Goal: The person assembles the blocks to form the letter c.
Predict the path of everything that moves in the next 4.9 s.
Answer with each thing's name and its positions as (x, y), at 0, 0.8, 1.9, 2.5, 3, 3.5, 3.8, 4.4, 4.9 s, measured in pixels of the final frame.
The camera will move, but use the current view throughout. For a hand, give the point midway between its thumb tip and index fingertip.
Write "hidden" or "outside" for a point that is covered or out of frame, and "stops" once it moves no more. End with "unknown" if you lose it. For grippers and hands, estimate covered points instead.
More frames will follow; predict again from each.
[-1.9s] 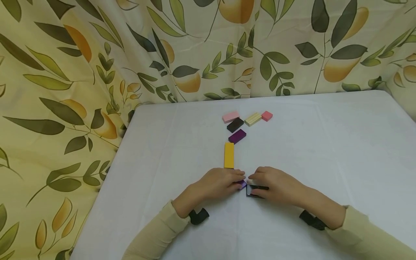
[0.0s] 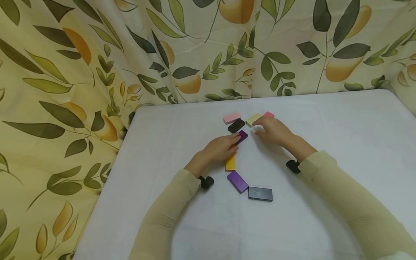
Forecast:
cream wooden block: (254, 119) (249, 121) (251, 126) (251, 130) (251, 130) stops

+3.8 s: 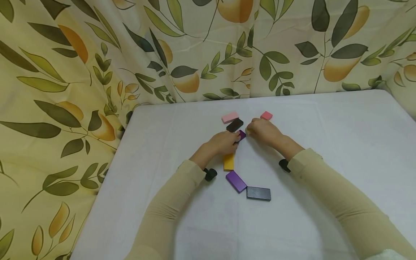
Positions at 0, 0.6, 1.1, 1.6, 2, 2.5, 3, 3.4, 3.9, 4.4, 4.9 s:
left hand: (247, 141) (247, 141) (247, 141) (247, 141) (248, 141) (247, 140) (247, 139) (246, 142) (251, 162) (266, 193) (270, 203)
right hand: (256, 133) (255, 133) (255, 133) (254, 133) (255, 132) (256, 133) (254, 130) (253, 127) (249, 125) (243, 128) (238, 133)

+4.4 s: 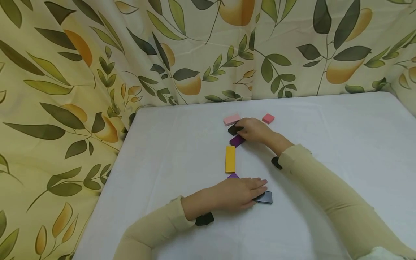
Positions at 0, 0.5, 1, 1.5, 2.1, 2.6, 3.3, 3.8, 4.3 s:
black block: (235, 129) (235, 131) (236, 129) (241, 124) (246, 121) (252, 117) (266, 112) (277, 114) (285, 118)
left hand: (267, 195) (271, 206) (268, 207) stops
right hand: (245, 130) (240, 135) (241, 134) (247, 127) (255, 121) (261, 117) (274, 111) (286, 114) (294, 119)

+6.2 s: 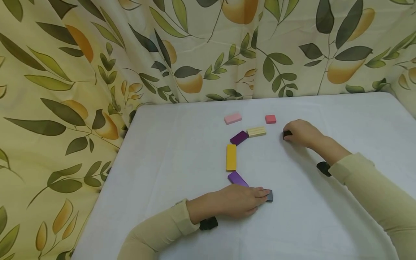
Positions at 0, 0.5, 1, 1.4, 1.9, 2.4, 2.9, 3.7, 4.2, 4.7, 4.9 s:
black block: (287, 134) (286, 143) (286, 149) (285, 154) (284, 161) (285, 166) (284, 171) (282, 181) (281, 186) (281, 190) (281, 191)
right hand: (291, 137) (290, 145) (290, 152) (290, 157) (289, 163) (288, 168) (288, 173) (285, 182) (284, 188) (283, 193) (283, 194)

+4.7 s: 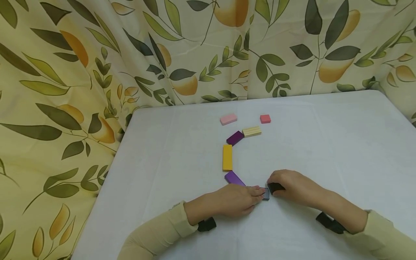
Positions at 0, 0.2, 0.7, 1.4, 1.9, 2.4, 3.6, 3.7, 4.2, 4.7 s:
left hand: (266, 201) (266, 201) (266, 201) (267, 201) (266, 201) (266, 201) (267, 200) (267, 200) (267, 197) (261, 176)
right hand: (278, 190) (278, 191) (278, 193) (278, 195) (278, 195) (278, 195) (278, 195) (278, 196) (276, 193) (271, 165)

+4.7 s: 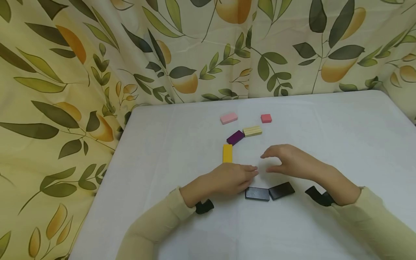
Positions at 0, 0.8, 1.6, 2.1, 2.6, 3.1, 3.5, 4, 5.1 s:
light pink block: (229, 118) (229, 118) (229, 118) (229, 118) (225, 118) (224, 119) (235, 113) (246, 111) (270, 110)
left hand: (262, 177) (257, 146) (262, 139) stops
right hand: (272, 165) (261, 128) (243, 118) (238, 116) (236, 117) (230, 120) (241, 115) (252, 112) (278, 112)

